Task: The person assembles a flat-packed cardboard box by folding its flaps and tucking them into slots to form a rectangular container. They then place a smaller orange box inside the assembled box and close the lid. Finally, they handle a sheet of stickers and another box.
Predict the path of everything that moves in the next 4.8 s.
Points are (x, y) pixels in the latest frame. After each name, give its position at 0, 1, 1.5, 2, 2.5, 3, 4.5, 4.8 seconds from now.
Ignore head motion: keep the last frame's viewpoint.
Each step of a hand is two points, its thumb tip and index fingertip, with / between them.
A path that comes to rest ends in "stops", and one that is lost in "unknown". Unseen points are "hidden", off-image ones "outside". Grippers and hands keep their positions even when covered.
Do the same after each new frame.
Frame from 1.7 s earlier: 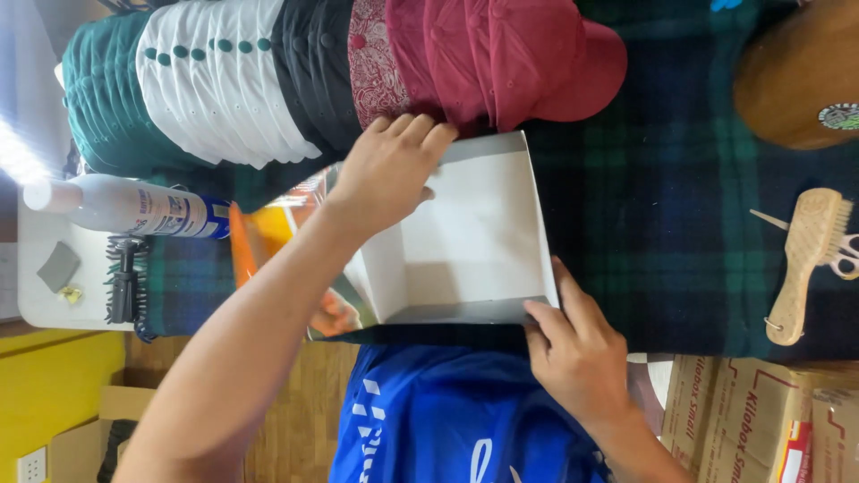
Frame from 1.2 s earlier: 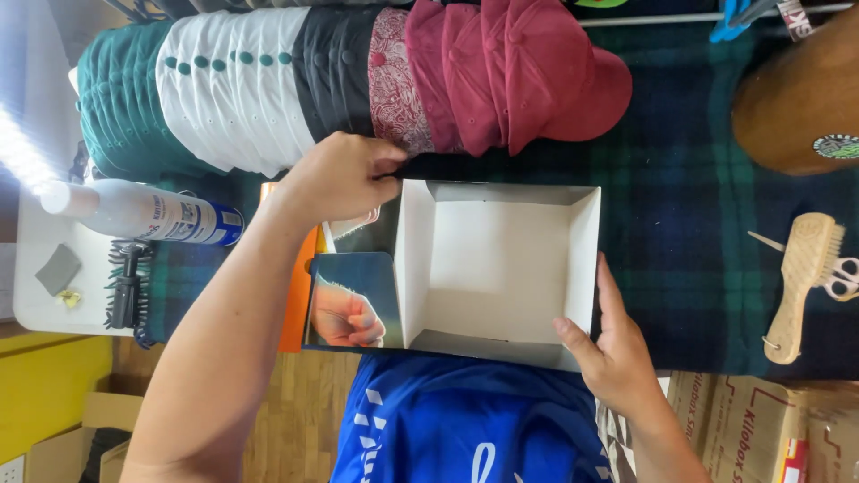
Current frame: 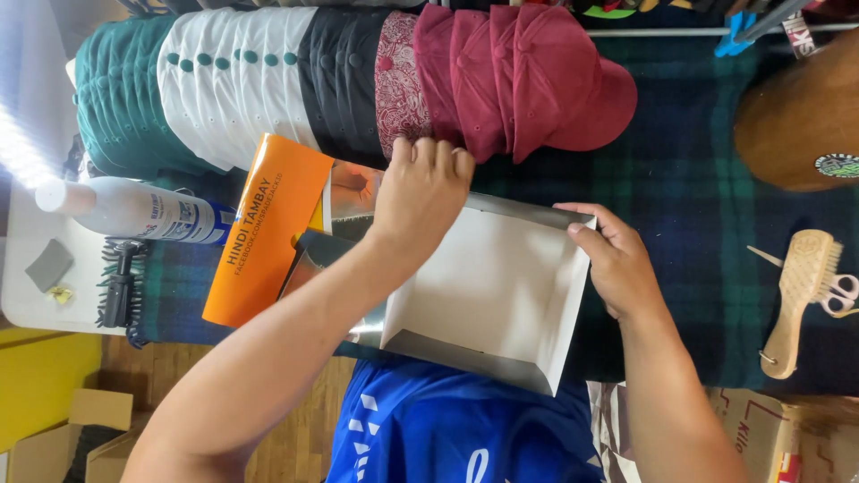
orange and black printed cardboard box: (436, 275) (421, 278) (421, 266) (445, 203) (460, 202) (469, 191) (466, 175) (470, 180)
left hand: (447, 161)/(450, 162) (498, 272)/(470, 212) (285, 295)/(284, 321) (399, 185)/(338, 131) (378, 274)/(375, 215) (405, 206)/(358, 136) (364, 158)/(356, 168) (380, 194)/(350, 132)
right hand: (577, 231)/(564, 211) (531, 277)/(515, 246) (565, 288)/(551, 255) (532, 328)/(547, 261) (539, 282)/(558, 259) (545, 225)/(602, 159) (576, 160)/(551, 164) (563, 199)/(583, 167)

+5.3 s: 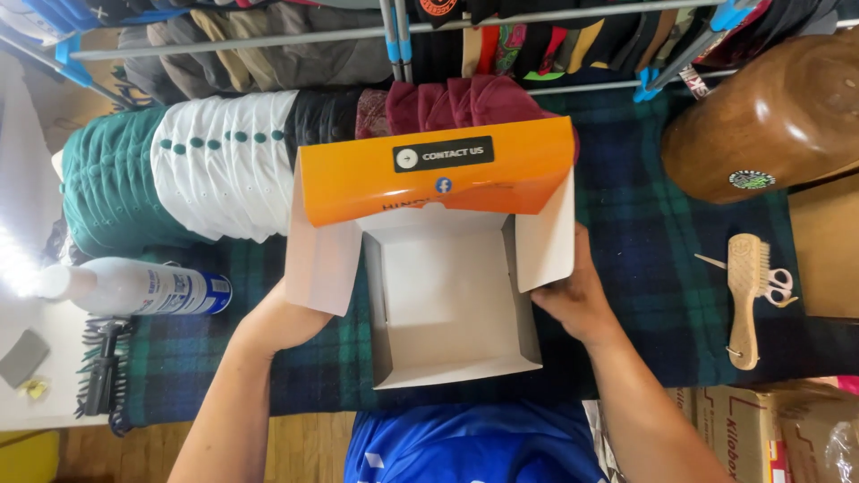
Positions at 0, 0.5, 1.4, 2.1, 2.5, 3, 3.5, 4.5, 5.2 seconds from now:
orange and black printed cardboard box: (443, 248) (468, 286) (450, 288) (460, 300) (464, 294) (463, 284) (455, 274) (449, 286) (450, 284)
left hand: (349, 285)/(365, 247) (346, 323)/(354, 231) (355, 325)/(319, 237) (389, 395)/(368, 388) (390, 393)/(372, 390) (393, 380)/(376, 384) (390, 361)/(370, 367) (388, 383)/(343, 375) (416, 380)/(389, 389)
right hand: (531, 291)/(551, 232) (529, 295)/(524, 254) (530, 308)/(543, 301) (549, 343)/(569, 314) (562, 363)/(580, 349) (553, 361)/(544, 341) (546, 349)/(523, 317) (516, 370)/(507, 346) (513, 367)/(514, 356)

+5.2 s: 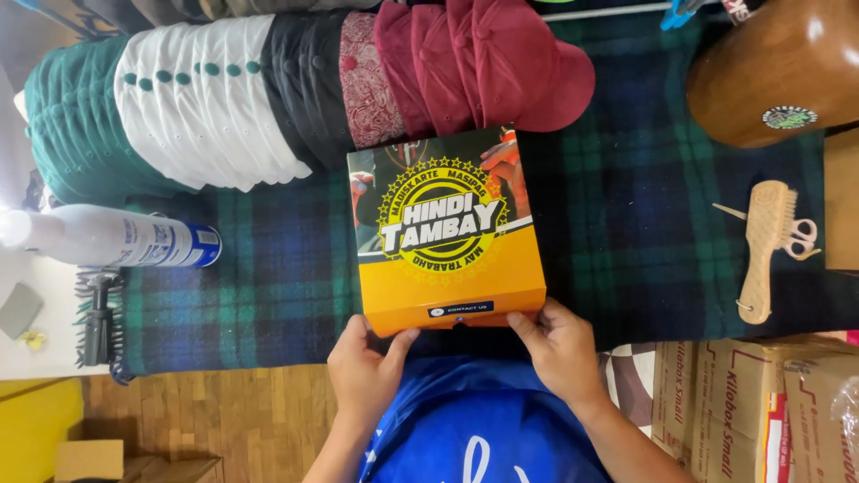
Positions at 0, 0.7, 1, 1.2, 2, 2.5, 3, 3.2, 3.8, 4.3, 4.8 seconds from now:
orange and black printed cardboard box: (446, 231) (450, 237) (443, 227) (447, 213) (439, 219) (440, 222) (444, 224) (452, 236) (448, 263) (448, 266) (430, 275)
left hand: (410, 330)/(383, 339) (405, 313)/(380, 302) (380, 291)/(361, 267) (382, 286)/(367, 262) (386, 300)/(362, 301) (372, 300)/(376, 293) (346, 312)/(360, 304) (355, 331)/(370, 316) (366, 359)/(390, 321) (362, 400)/(358, 301) (346, 417)/(334, 306)
right hand: (511, 316)/(512, 305) (518, 295)/(535, 287) (522, 289)/(545, 255) (527, 263)/(554, 237) (500, 266)/(528, 274) (499, 287)/(510, 274) (542, 290)/(532, 264) (575, 313)/(521, 251) (583, 326)/(558, 257) (577, 360)/(586, 279) (539, 351)/(554, 299)

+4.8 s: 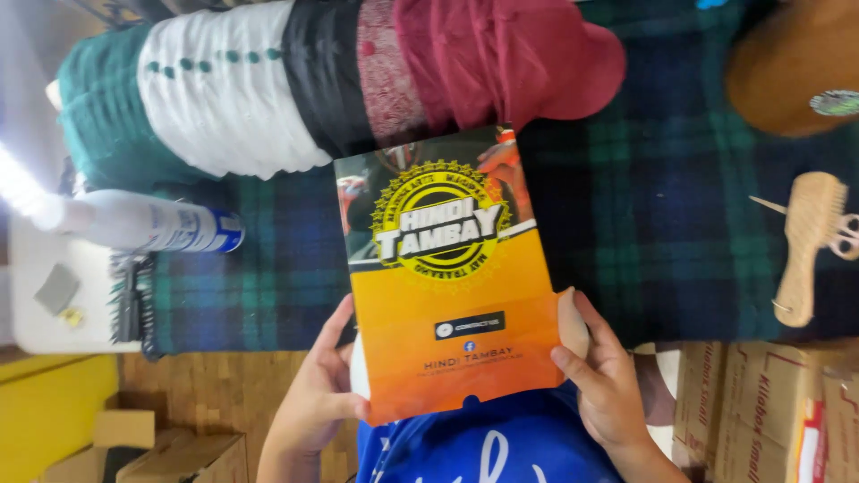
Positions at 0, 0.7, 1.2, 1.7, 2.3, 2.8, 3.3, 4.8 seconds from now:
orange and black printed cardboard box: (450, 268) (461, 260) (437, 250) (451, 249) (482, 266) (510, 266) (505, 246) (503, 243)
left hand: (363, 408)/(354, 297) (370, 354)/(355, 281) (384, 322)/(336, 254) (372, 306)/(365, 248) (272, 256)/(356, 222) (460, 343)/(386, 243) (463, 329)/(371, 201) (457, 326)/(379, 199)
right hand: (559, 350)/(577, 296) (576, 332)/(582, 297) (572, 304)/(602, 235) (569, 283)/(561, 234) (667, 284)/(597, 233) (639, 234)/(634, 251) (629, 217)/(664, 225) (635, 208)/(635, 197)

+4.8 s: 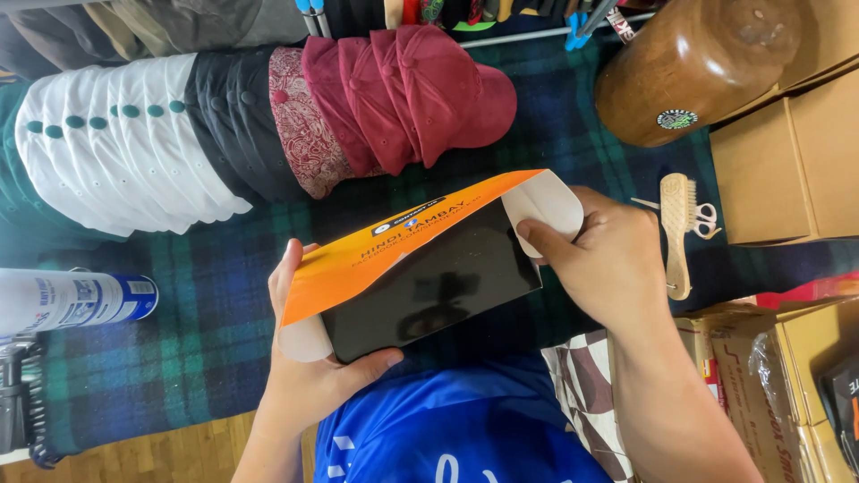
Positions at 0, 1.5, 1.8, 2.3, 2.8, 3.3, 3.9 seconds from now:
left hand: (395, 354)/(301, 242) (302, 319)/(303, 346) (312, 302)/(293, 327) (313, 328)/(265, 276) (329, 335)/(267, 260) (307, 317)/(269, 243) (361, 338)/(279, 251)
right hand: (534, 222)/(533, 212) (516, 240)/(566, 280) (514, 242)/(561, 275) (514, 243)/(561, 275) (519, 245)/(571, 285) (525, 245)/(574, 288) (534, 243)/(569, 135)

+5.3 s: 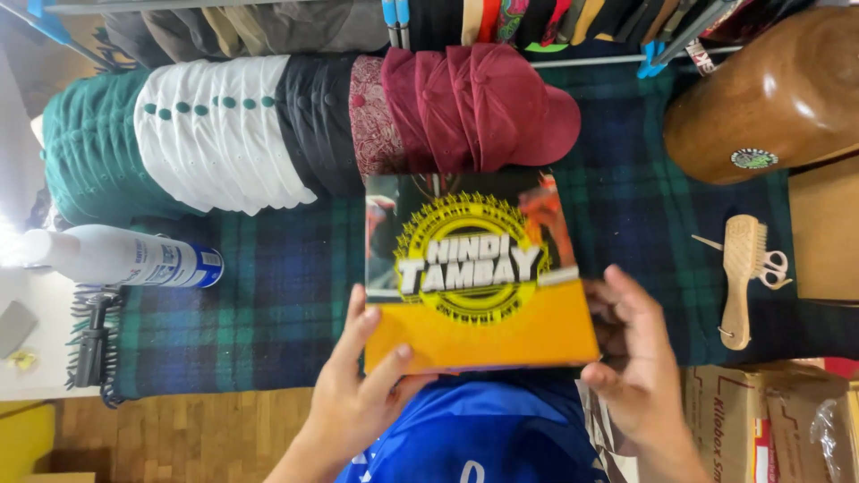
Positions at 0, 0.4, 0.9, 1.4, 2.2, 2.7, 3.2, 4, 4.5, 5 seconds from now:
orange and black printed cardboard box: (475, 271) (461, 283) (462, 283) (463, 280) (481, 271) (465, 289) (471, 289) (103, 326) (96, 312) (79, 318)
white and blue spray can: (127, 258) (127, 258) (127, 258) (127, 258) (769, 156) (675, 50) (574, 117) hidden hidden hidden
left hand: (426, 372)/(404, 347) (389, 333)/(347, 285) (424, 274)/(371, 214) (186, 264)/(84, 316) (460, 320)/(432, 271) (373, 284)/(368, 268) (386, 310)/(379, 282) (63, 406)/(82, 365) (33, 399)/(48, 402) (150, 336)/(73, 294)
right hand: (595, 373)/(612, 275) (539, 325)/(566, 273) (482, 290)/(528, 215) (483, 289)/(525, 215) (650, 186)/(756, 130) (615, 92)/(680, 72) unknown

